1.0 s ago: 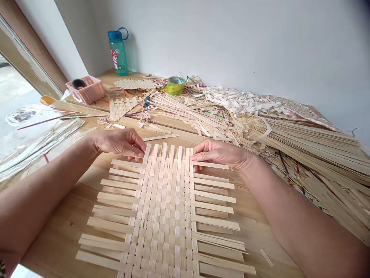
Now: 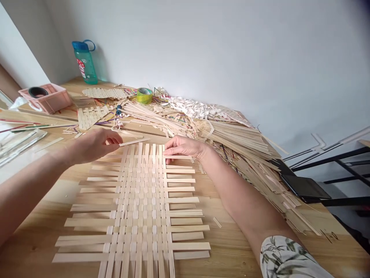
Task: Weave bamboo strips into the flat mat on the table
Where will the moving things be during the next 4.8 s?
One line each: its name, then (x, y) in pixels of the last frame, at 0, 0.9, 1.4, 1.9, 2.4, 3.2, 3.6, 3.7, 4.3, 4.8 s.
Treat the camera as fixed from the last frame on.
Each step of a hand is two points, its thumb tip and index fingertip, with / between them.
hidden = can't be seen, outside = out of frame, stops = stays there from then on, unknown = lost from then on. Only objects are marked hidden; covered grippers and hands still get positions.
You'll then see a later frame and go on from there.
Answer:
woven bamboo mat: (140, 202) (144, 217) (144, 225) (144, 221) (144, 224) (144, 224) (144, 224) (144, 224) (145, 226) (145, 228)
thin flat bamboo strip: (147, 156) (144, 167) (145, 168) (145, 168) (145, 172) (147, 171) stops
left hand: (119, 143)/(122, 144) (134, 175)/(136, 170) (138, 175)/(138, 171) (140, 176)/(139, 171) (140, 175)/(140, 174) (142, 176)/(148, 175) (143, 177)/(148, 178) (143, 176)/(148, 178) (143, 177)/(149, 179) (142, 177)/(148, 168)
right hand: (162, 156)/(165, 161) (163, 177)/(167, 168) (157, 186)/(165, 171) (155, 186)/(164, 171) (151, 188)/(166, 176) (151, 184)/(155, 175) (149, 184)/(155, 175) (150, 184)/(155, 175) (149, 184)/(156, 177) (153, 182)/(157, 168)

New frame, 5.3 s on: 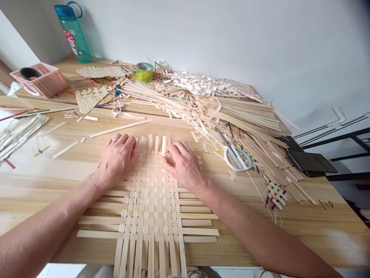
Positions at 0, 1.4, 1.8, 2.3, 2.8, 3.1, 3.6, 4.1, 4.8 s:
left hand: (131, 151)/(133, 151) (137, 149)/(134, 151) (137, 147)/(134, 148) (137, 148)/(131, 151) (133, 147)/(134, 152) (134, 148)/(134, 152) (130, 150)/(131, 153) stops
right hand: (168, 156)/(166, 156) (175, 155)/(171, 151) (180, 151)/(183, 155) (176, 149)/(185, 155) (156, 158)/(153, 153) (152, 159)/(150, 155) (154, 165)/(147, 152) (141, 162)/(147, 152) (142, 162)/(145, 152)

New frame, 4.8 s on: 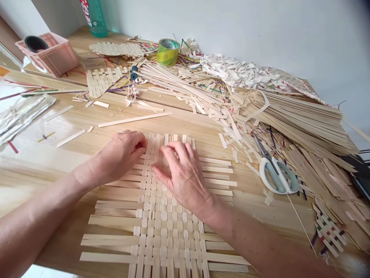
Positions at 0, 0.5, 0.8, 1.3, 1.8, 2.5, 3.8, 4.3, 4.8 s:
left hand: (142, 148)/(142, 153) (141, 149)/(135, 156) (143, 153)/(133, 161) (140, 152)/(130, 158) (140, 153)/(127, 158) (151, 158)/(155, 161) (158, 159)/(162, 156) (161, 160)/(165, 160) (157, 162)/(163, 162)
right hand: (154, 164)/(159, 153) (154, 165)/(158, 154) (152, 167)/(158, 158) (150, 168)/(157, 157) (150, 168)/(158, 159) (161, 167)/(165, 153) (162, 167)/(167, 155) (178, 162)/(172, 160) (190, 157)/(190, 155)

